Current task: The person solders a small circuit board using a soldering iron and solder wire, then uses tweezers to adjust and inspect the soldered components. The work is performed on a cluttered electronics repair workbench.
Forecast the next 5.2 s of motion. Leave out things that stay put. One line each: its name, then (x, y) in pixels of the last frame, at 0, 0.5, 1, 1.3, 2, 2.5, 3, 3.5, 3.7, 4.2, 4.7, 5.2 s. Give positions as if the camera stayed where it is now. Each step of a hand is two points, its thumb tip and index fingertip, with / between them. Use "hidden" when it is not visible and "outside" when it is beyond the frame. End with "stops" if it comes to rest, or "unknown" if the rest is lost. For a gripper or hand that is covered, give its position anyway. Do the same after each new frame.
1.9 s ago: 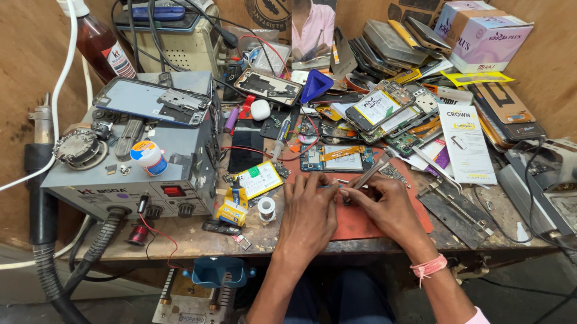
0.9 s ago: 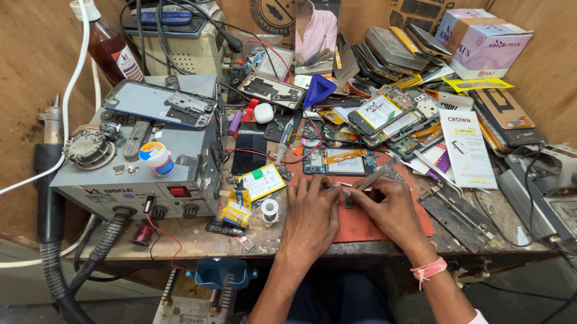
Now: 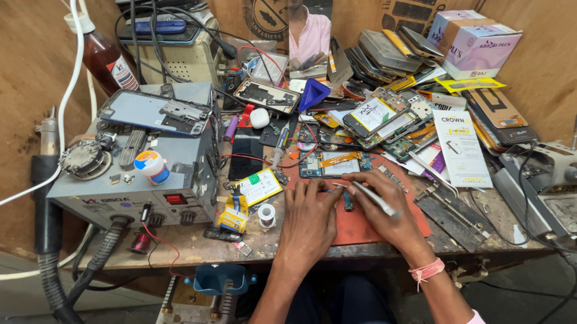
metal tweezers: (371, 196) (367, 182) (365, 176) (370, 182) (377, 151) (386, 181) (376, 183) (360, 177) (360, 176) (354, 181) (356, 175) (391, 176)
left hand: (331, 207)/(340, 188) (332, 206)/(340, 186) (331, 206)/(340, 186) (332, 205)/(340, 189) (352, 211)/(339, 190) (349, 204)/(337, 179) (346, 207)/(340, 184) (344, 209)/(341, 186) (336, 198)/(342, 185) (328, 200)/(341, 185) stops
right hand: (350, 189)/(348, 179) (351, 188)/(353, 187) (349, 190)/(353, 196) (349, 191)/(352, 195) (376, 167)/(373, 183) (390, 170)/(395, 180) (358, 186)/(361, 184) (350, 191)/(350, 186) (348, 193)/(350, 186) (346, 196)/(347, 187) (344, 197)/(344, 187) (358, 186)/(361, 183)

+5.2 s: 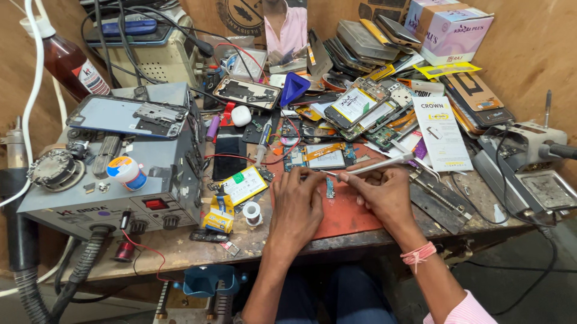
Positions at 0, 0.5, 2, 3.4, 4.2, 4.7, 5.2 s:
metal tweezers: (374, 167) (371, 171) (374, 175) (353, 172) (346, 173) (348, 168) (349, 169)
left hand: (316, 192)/(323, 175) (335, 194)/(326, 185) (300, 171)/(300, 165) (322, 189)/(323, 181) stops
right hand: (342, 178)/(346, 175) (342, 180)/(342, 175) (352, 172)/(351, 159) (336, 183)/(335, 175) stops

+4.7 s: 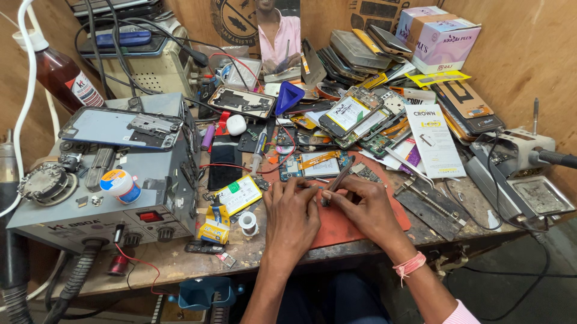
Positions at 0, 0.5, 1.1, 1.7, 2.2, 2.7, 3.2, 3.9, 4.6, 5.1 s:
metal tweezers: (341, 177) (342, 178) (344, 179) (342, 173) (363, 159) (372, 183) (362, 187) (354, 181) (347, 186) (346, 183)
left hand: (315, 199)/(317, 190) (314, 199)/(316, 190) (314, 199)/(316, 189) (313, 201)/(316, 190) (311, 198)/(315, 179) (331, 208)/(313, 178) (326, 207)/(318, 201) (330, 213)/(321, 191) (332, 214)/(316, 179) (331, 213)/(315, 180)
right hand: (326, 195)/(326, 186) (328, 194)/(329, 186) (330, 192)/(330, 185) (330, 193)/(333, 193) (349, 174)/(348, 177) (347, 175)/(348, 174) (339, 183)/(341, 172) (330, 190)/(330, 187) (329, 193)/(332, 190) (328, 193)/(331, 191)

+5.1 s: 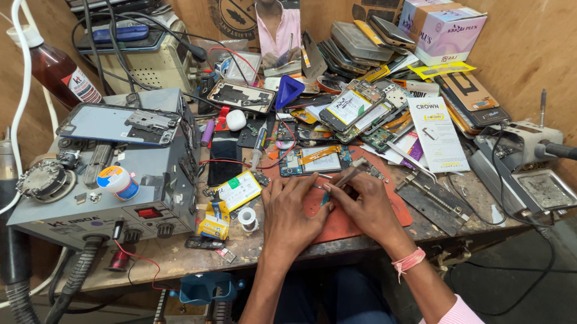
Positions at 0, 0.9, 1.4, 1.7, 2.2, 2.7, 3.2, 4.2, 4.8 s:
metal tweezers: (345, 178) (349, 177) (354, 179) (351, 178) (355, 176) (349, 179) (366, 151) (355, 162) (373, 167)
small blue circuit board: (325, 197) (325, 197) (326, 196) (326, 195) (326, 196) (326, 196) (325, 195) (309, 189) (314, 194)
left hand: (330, 208)/(314, 175) (331, 208)/(314, 175) (332, 208)/(314, 175) (332, 207)/(315, 175) (333, 208)/(316, 178) (332, 208)/(317, 179) (333, 206)/(316, 179) (313, 188)/(308, 183) (313, 195)/(307, 189)
right hand: (327, 188)/(331, 186) (328, 187)/(334, 188) (328, 186)/(331, 183) (328, 186)/(329, 180) (332, 183)/(332, 183) (328, 186)/(329, 182) (350, 167)/(347, 178) (347, 169)/(353, 183) (351, 167)/(353, 169)

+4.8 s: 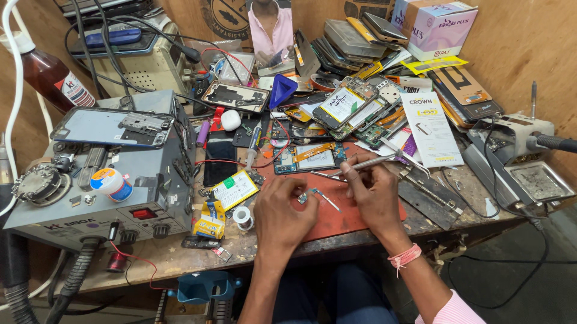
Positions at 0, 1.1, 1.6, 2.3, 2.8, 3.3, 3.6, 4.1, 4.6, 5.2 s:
metal tweezers: (367, 164) (341, 174) (343, 173) (340, 178) (344, 174) (342, 175) (343, 175) (348, 173) (352, 172) (362, 166)
small blue circuit board: (309, 193) (320, 187) (320, 186) (323, 192) (321, 187) (322, 189) stops
left hand: (308, 194)/(302, 188) (318, 202)/(311, 175) (319, 199)/(313, 178) (321, 200)/(315, 180) (322, 201)/(313, 180) (323, 201)/(313, 180) (323, 201)/(313, 180) (323, 200)/(315, 180) stops
right hand: (345, 165)/(347, 167) (328, 179)/(325, 175) (325, 182)/(325, 178) (323, 183)/(324, 181) (327, 180)/(327, 178) (327, 179)/(327, 176) (327, 181)/(324, 176) (329, 177)/(329, 176) (333, 176)/(332, 174) (340, 168)/(341, 171)

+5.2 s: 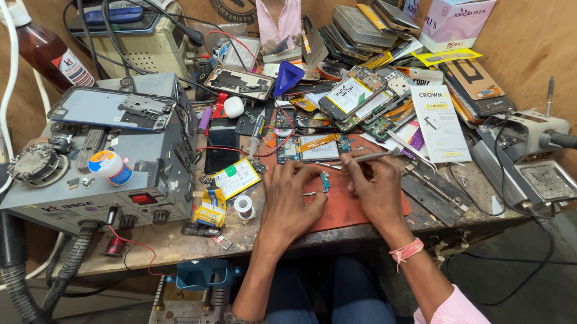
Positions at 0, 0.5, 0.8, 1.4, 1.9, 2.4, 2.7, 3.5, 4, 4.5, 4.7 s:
metal tweezers: (365, 157) (362, 154) (354, 161) (384, 156) (381, 166) (381, 168) (376, 174) (380, 172) (377, 171) (377, 170) (381, 173)
small blue circuit board: (325, 182) (327, 176) (329, 172) (338, 167) stops
left hand: (323, 193)/(319, 172) (322, 176)/(322, 160) (327, 179)/(324, 169) (333, 170)/(334, 159) (331, 175)/(329, 168) stops
right hand: (343, 159)/(343, 161) (342, 159)/(340, 152) (337, 164)/(333, 156) (360, 153)/(356, 147) (354, 162)/(354, 159) (353, 163)/(354, 162) (348, 167)/(351, 165) (353, 163)/(352, 162) stops

